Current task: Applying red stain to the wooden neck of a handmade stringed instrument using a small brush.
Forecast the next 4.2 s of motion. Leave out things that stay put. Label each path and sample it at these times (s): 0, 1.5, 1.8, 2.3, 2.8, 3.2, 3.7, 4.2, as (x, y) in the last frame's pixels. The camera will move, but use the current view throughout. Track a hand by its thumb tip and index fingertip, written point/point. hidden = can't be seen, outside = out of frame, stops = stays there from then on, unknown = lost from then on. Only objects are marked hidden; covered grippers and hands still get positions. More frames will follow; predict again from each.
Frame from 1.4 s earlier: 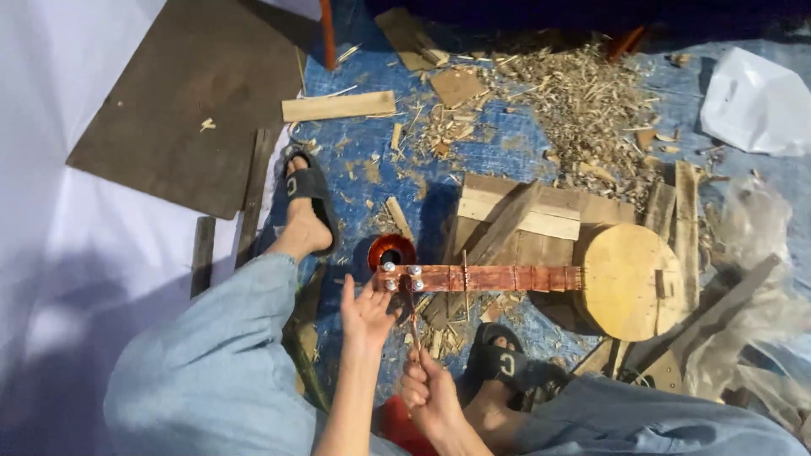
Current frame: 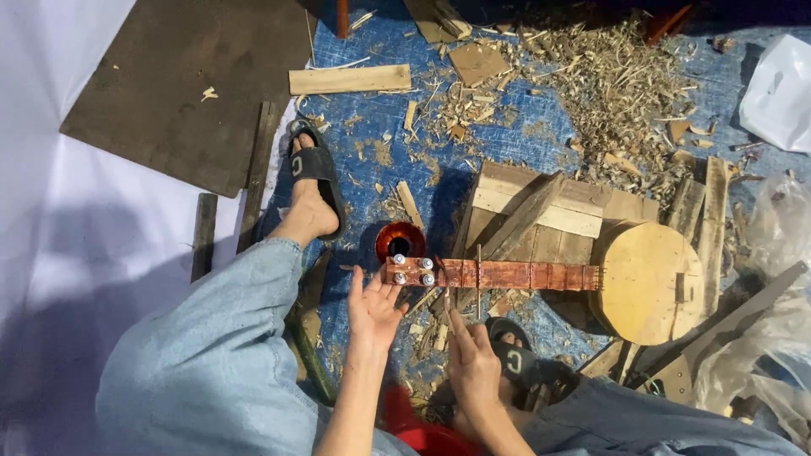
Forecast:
small stain brush: (447, 299) (459, 303) (451, 309) (486, 316) (451, 313) (462, 312) (493, 294) (504, 296)
left hand: (355, 272)/(392, 264) (351, 271)/(391, 264) (352, 271)/(391, 263) (349, 277)/(356, 280) (308, 282)/(318, 272) (297, 286)/(302, 273) (312, 285)/(317, 275) (321, 284)/(326, 277)
right hand: (454, 338)/(455, 313) (475, 335)/(471, 310) (469, 337)/(461, 320) (490, 354)/(494, 338) (455, 355)/(458, 343) (463, 343)/(466, 336) (493, 330)/(498, 327) (497, 324)/(492, 324)

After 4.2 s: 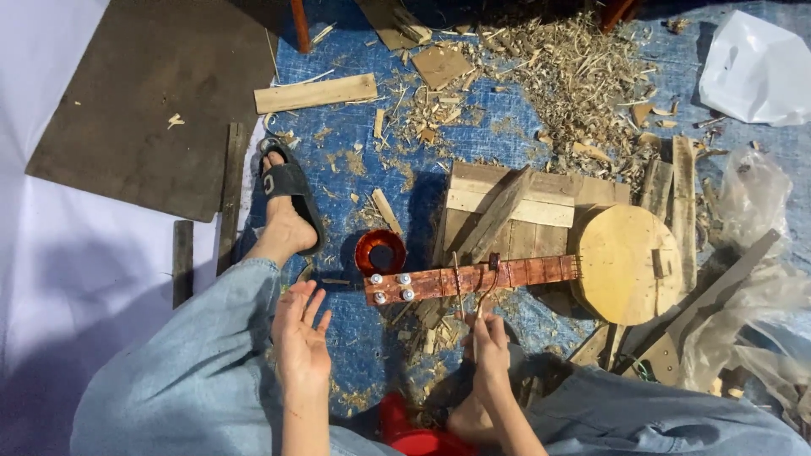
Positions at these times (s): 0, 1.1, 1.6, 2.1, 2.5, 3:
small stain brush: (485, 293) (479, 299) (475, 308) (511, 303) (531, 302) (401, 307)
handmade wooden banjo-like instrument: (563, 267) (564, 269) (565, 267) (563, 269) (571, 254) (572, 244)
left hand: (297, 298)/(302, 290) (306, 297)/(311, 287) (310, 301)/(312, 289) (342, 306)/(366, 303) (340, 251)/(378, 248) (297, 255)/(312, 243)
right hand: (480, 320)/(475, 321) (481, 330)/(484, 330) (482, 336)/(482, 340) (509, 324)/(510, 327) (516, 328)/(513, 328) (404, 340)/(405, 338)

